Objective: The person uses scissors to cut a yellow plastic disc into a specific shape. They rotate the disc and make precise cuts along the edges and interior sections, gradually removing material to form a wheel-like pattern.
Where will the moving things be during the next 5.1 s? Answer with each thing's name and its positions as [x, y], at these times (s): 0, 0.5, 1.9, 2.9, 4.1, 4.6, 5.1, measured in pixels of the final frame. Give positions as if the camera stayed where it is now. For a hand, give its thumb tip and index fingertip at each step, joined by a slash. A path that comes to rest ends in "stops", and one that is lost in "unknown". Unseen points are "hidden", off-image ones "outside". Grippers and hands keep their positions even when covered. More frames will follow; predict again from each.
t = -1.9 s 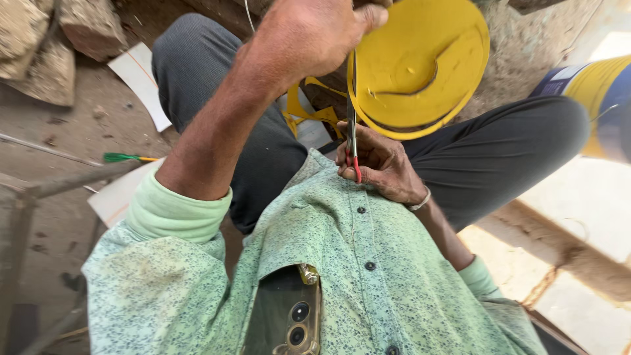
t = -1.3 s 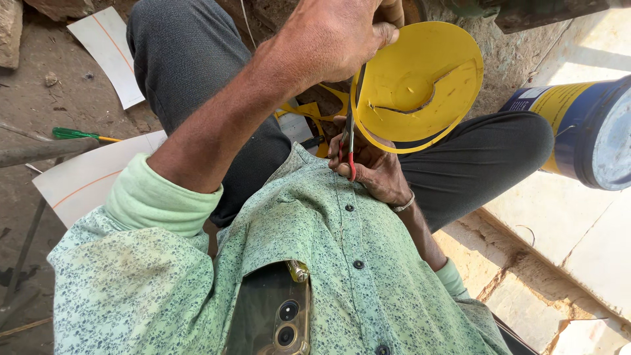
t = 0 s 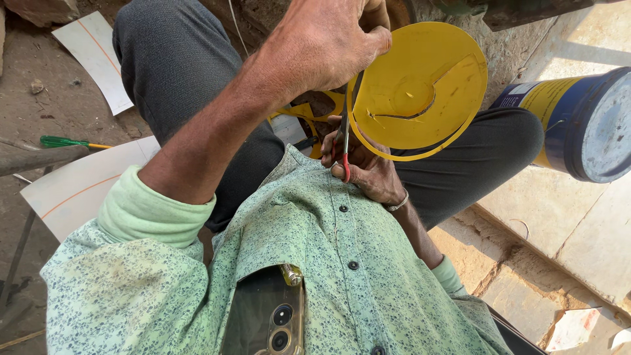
yellow plastic disc: [413, 93] [438, 45] [391, 21] [392, 31] [378, 57] [374, 59] [379, 61]
red-handled scissors: [346, 128] [365, 115] [364, 109] [367, 108] [361, 119] [360, 119] [378, 118]
left hand: [383, 34]/[379, 38] [374, 26]/[371, 18] [350, 60]/[338, 44] [351, 66]/[340, 48] [353, 64]/[346, 41] [351, 61]/[342, 39] [358, 79]/[338, 28]
right hand: [334, 170]/[332, 119] [350, 166]/[341, 109] [337, 154]/[345, 101] [340, 154]/[347, 101] [338, 162]/[337, 113] [339, 164]/[336, 114] [355, 165]/[345, 127]

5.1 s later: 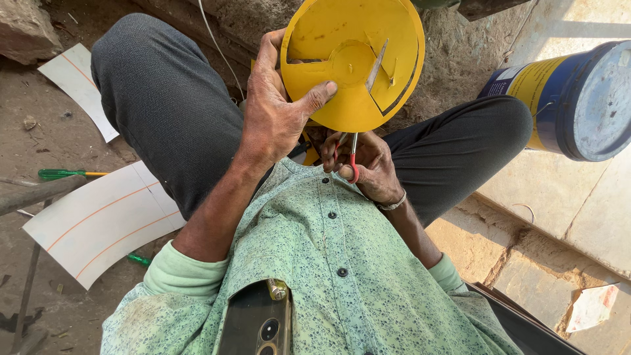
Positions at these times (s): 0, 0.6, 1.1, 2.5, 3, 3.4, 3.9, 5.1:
yellow plastic disc: [351, 66] [354, 65] [354, 66] [344, 72] [338, 73] [335, 76] [331, 80] [295, 92]
red-handled scissors: [358, 122] [362, 119] [364, 119] [355, 121] [355, 123] [355, 125] [355, 128] [331, 136]
left hand: [332, 86]/[306, 39] [340, 93]/[311, 64] [344, 97]/[321, 68] [326, 84]/[323, 72] [321, 83]/[320, 66] [320, 84]/[318, 67] [318, 86]/[317, 66] [284, 102]/[275, 72]
right hand: [338, 171]/[328, 134] [337, 164]/[331, 130] [336, 160]/[330, 124] [333, 164]/[334, 140] [335, 170]/[331, 140] [344, 171]/[335, 135] [350, 174]/[343, 129] [320, 186]/[326, 132]

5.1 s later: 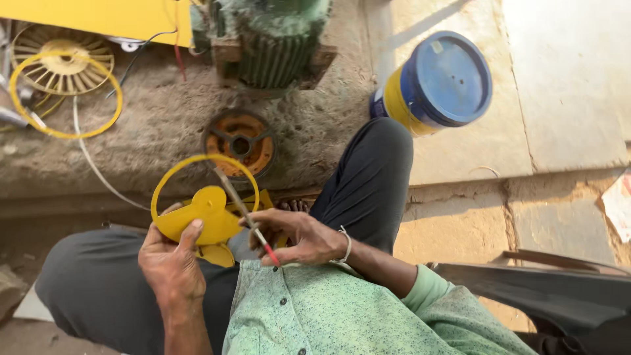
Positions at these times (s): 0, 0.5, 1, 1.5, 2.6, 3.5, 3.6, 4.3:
yellow plastic disc: [205, 204] [198, 210] [117, 198] [135, 199] [186, 182] [177, 190] [123, 194] [183, 243]
red-handled scissors: [247, 219] [202, 203] [215, 271] [203, 270] [213, 236] [210, 242] [204, 257] [217, 250]
left hand: [200, 220]/[180, 204] [196, 227]/[181, 206] [172, 236]/[160, 224] [155, 225]/[148, 221] [170, 214]/[173, 200] [141, 220]/[151, 210] [93, 232]/[108, 219] [126, 241]/[120, 218]
right hand: [266, 263]/[243, 217] [225, 249]/[199, 204] [233, 282]/[189, 262] [243, 291]/[185, 274] [248, 274]/[210, 250] [240, 279]/[209, 247] [243, 289]/[206, 258] [245, 278]/[214, 242]

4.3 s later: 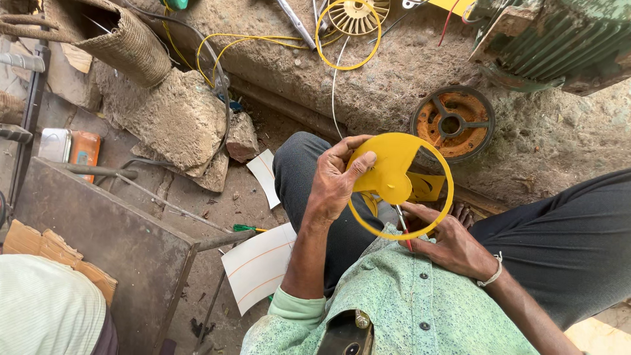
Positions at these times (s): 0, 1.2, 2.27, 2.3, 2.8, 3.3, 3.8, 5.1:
yellow plastic disc: [396, 185] [397, 185] [408, 188] [408, 186] [390, 183] [410, 203] [409, 203] [423, 202]
left hand: [371, 157]/[374, 140] [376, 154]/[379, 140] [384, 163]/[388, 145] [383, 162]/[387, 144] [364, 160]/[363, 143] [391, 176]/[396, 153] [390, 177]/[385, 156] [389, 174]/[389, 165]
right hand: [402, 246]/[401, 203] [405, 250]/[402, 203] [401, 244]/[396, 212] [402, 243]/[396, 213] [400, 253]/[396, 209] [408, 248]/[401, 219] stops

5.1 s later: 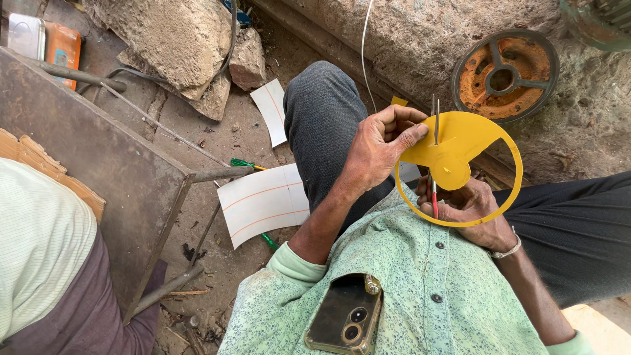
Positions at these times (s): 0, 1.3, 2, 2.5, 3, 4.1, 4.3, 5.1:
yellow plastic disc: [455, 169] [479, 159] [486, 151] [483, 152] [486, 149] [491, 156] stops
left hand: [423, 131]/[424, 120] [428, 137]/[424, 135] [428, 132]/[429, 123] [423, 129]/[424, 127] stops
right hand: [425, 211]/[422, 187] [425, 209]/[427, 174] [429, 211]/[421, 186] stops

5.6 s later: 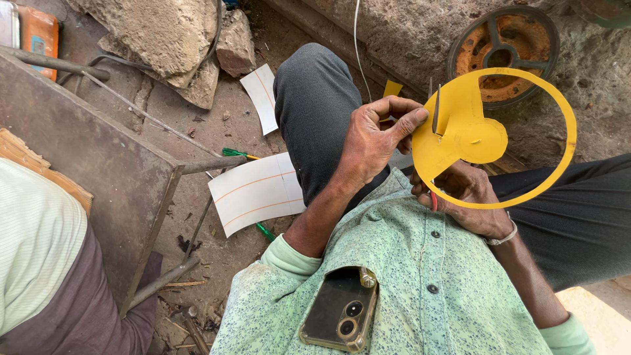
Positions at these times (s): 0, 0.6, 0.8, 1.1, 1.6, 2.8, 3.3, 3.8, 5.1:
yellow plastic disc: [485, 140] [479, 140] [482, 134] [482, 133] [485, 145] [479, 142] [481, 137] [488, 145] [497, 120]
red-handled scissors: [433, 164] [429, 162] [431, 160] [431, 161] [432, 163] [422, 173] [421, 179] [428, 174] [421, 172]
left hand: [421, 117]/[421, 111] [419, 119]/[420, 113] [418, 120]/[418, 114] [419, 121]/[418, 117] [422, 127]/[420, 125] [409, 128]/[459, 97] [405, 128]/[446, 96] [415, 134]/[447, 107] [415, 135]/[437, 102]
right hand: [423, 203]/[418, 176] [415, 201]/[411, 171] [417, 195]/[409, 172] [416, 197]/[409, 172] [417, 201]/[415, 176] [431, 221]/[417, 200] [426, 222]/[415, 199] [436, 222]/[419, 190] [421, 217]/[406, 183]

